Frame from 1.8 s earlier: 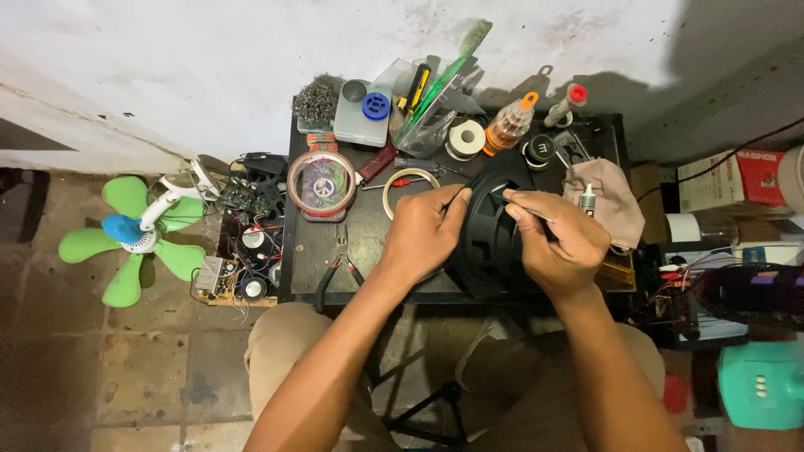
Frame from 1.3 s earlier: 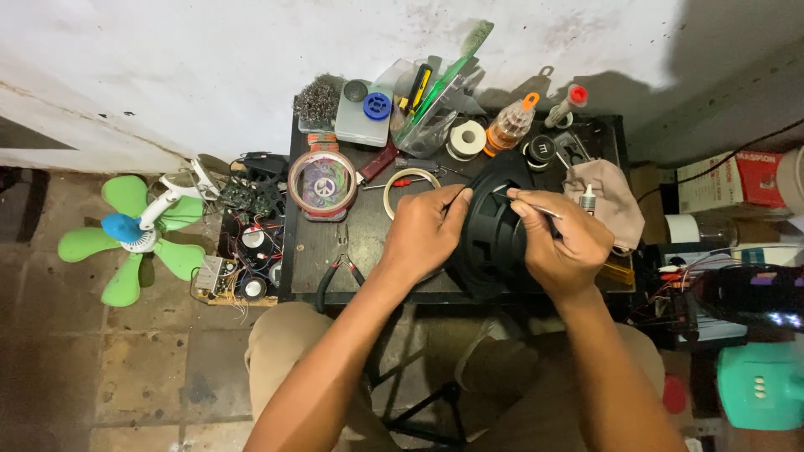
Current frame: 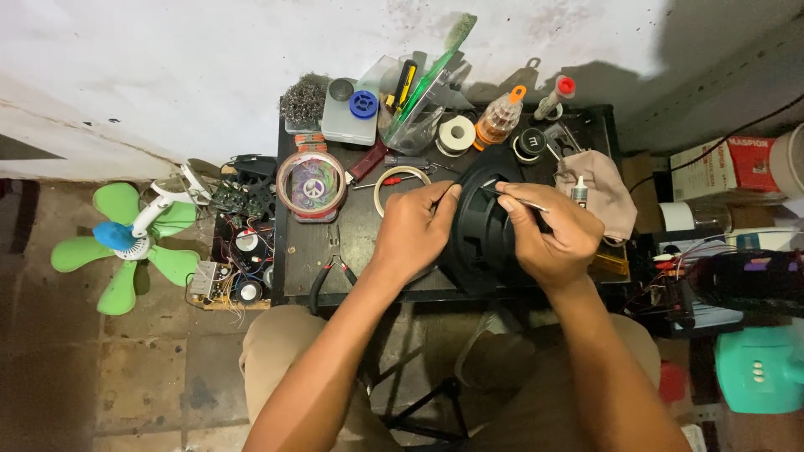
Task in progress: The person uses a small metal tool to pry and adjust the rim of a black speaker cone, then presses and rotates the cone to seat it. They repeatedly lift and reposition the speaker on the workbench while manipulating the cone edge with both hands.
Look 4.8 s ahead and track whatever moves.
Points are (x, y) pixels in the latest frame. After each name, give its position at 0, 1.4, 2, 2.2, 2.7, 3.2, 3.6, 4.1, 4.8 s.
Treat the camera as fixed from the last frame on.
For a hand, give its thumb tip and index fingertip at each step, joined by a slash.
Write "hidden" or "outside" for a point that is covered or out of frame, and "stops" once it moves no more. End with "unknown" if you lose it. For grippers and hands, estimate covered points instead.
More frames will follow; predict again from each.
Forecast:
metal tweezers: (523, 201) (546, 182) (542, 190) (532, 197) (527, 193) (536, 183) (536, 182) (540, 182) (549, 180)
right hand: (500, 189)/(504, 191) (526, 169)/(526, 172) (519, 175)/(522, 179) (512, 181)/(515, 185) (507, 179)/(511, 185) (516, 171)/(515, 177) (516, 169)/(515, 172) (520, 170)/(520, 172) (524, 169)/(525, 171)

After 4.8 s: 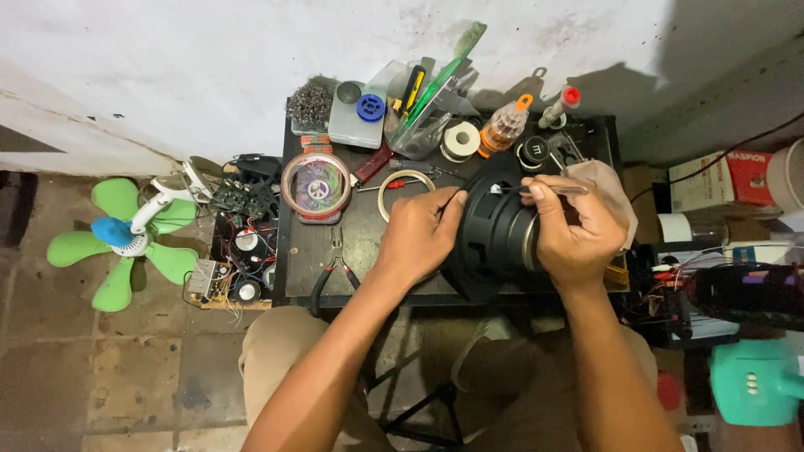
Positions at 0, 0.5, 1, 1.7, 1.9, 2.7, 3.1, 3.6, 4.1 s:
black speaker: (494, 232) (494, 232) (495, 233) (506, 231) (506, 240) (505, 245) (504, 242) (507, 241) (514, 246)
metal tweezers: (557, 190) (550, 190) (556, 189) (574, 153) (525, 172) (517, 153) (497, 145) (597, 151) (626, 217)
left hand: (454, 197)/(463, 189) (455, 197)/(464, 188) (454, 199)/(461, 190) (458, 199)/(463, 192) (461, 199)/(465, 193) (460, 201)/(466, 198) (457, 201)/(462, 198) (458, 205)/(464, 203) (470, 215)/(453, 243)
right hand: (531, 178)/(533, 180) (528, 176)/(529, 181) (536, 176)/(535, 181) (582, 154)/(562, 168) (507, 200)/(527, 199) (515, 189)/(516, 200) (513, 177)/(526, 188) (569, 180)/(575, 182) (596, 222)/(604, 223)

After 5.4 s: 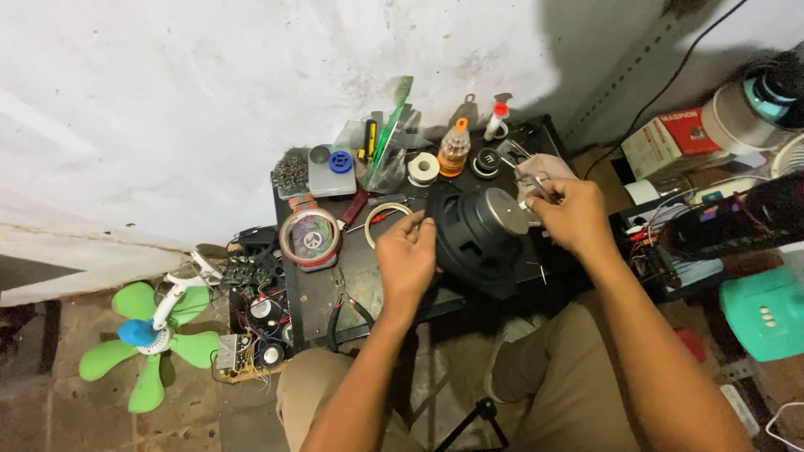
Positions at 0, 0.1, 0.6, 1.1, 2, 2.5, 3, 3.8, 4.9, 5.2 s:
black speaker: (477, 232) (476, 234) (474, 236) (477, 235) (470, 235) (459, 238) (464, 241) stops
metal tweezers: (543, 187) (550, 184) (532, 217) (533, 215) (583, 158) (458, 173) (445, 191) (443, 195) (448, 205) (444, 206)
right hand: (533, 201)/(536, 197) (538, 196)/(543, 192) (524, 229)/(529, 227) (524, 222)/(523, 215) (568, 166)/(548, 182) (457, 170)/(459, 189) (442, 188)/(442, 196) (442, 193)/(438, 198) (448, 202)/(440, 210) (444, 203)/(437, 210)

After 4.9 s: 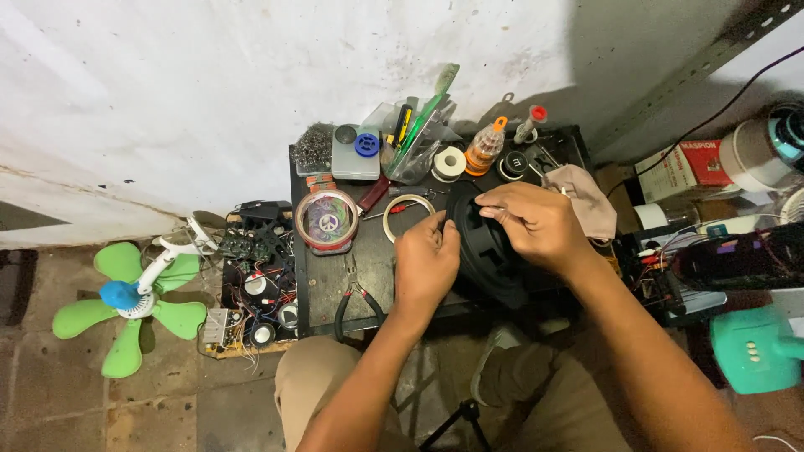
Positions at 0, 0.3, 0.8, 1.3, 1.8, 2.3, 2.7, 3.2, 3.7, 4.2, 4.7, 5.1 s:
black speaker: (490, 247) (489, 248) (489, 248) (496, 241) (497, 240) (497, 242) (492, 240) (490, 241) (499, 226) (508, 263) (487, 267) (474, 252)
metal tweezers: (494, 207) (488, 208) (487, 209) (570, 181) (553, 236) (568, 243) stops
left hand: (446, 224)/(448, 217) (447, 224)/(450, 217) (447, 225)/(450, 218) (446, 224)/(448, 217) (442, 219)/(444, 213) (443, 220)/(447, 213) (438, 218)/(444, 212) (441, 221)/(444, 210) (427, 220)/(439, 213) (432, 208)/(440, 232) (418, 221)/(421, 253) (405, 229)/(414, 254)
right hand: (487, 204)/(477, 210) (481, 204)/(473, 210) (477, 207)/(471, 210) (545, 181)/(531, 179) (547, 242)/(545, 235) (552, 214)/(542, 204) (536, 248)/(535, 237) (541, 222)/(536, 214) (500, 226)/(529, 170) (523, 296)/(485, 203) (523, 288)/(480, 219) (507, 265)/(467, 206)

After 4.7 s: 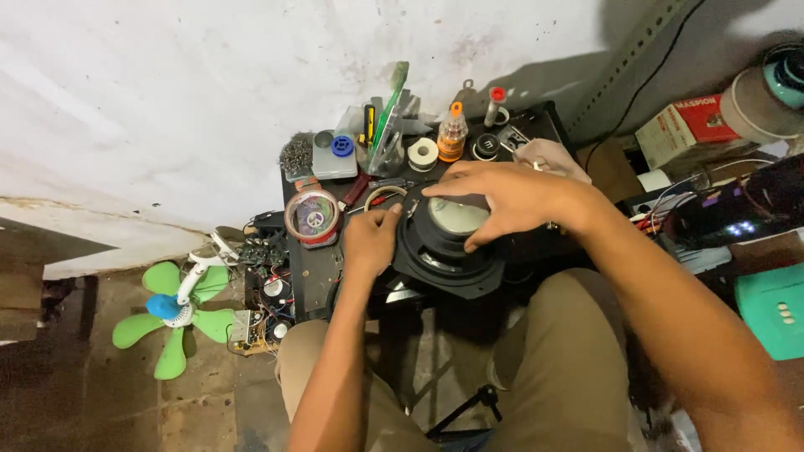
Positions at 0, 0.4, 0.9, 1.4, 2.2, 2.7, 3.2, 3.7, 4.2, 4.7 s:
black speaker: (450, 239) (443, 228) (448, 222) (449, 221) (448, 217) (449, 220) stops
white paper strip: (515, 191) (515, 191) (515, 191) (515, 191) (515, 191) (515, 191) (507, 185) (499, 179) (454, 252) (441, 244)
right hand: (472, 251)/(429, 193) (464, 234)/(422, 185) (421, 315)/(427, 312) (415, 292)/(411, 279) (420, 277)/(422, 277) (522, 200)/(526, 193) (516, 194)/(516, 192) (507, 186)/(507, 179) (466, 252)/(460, 254) (448, 246)/(445, 244)

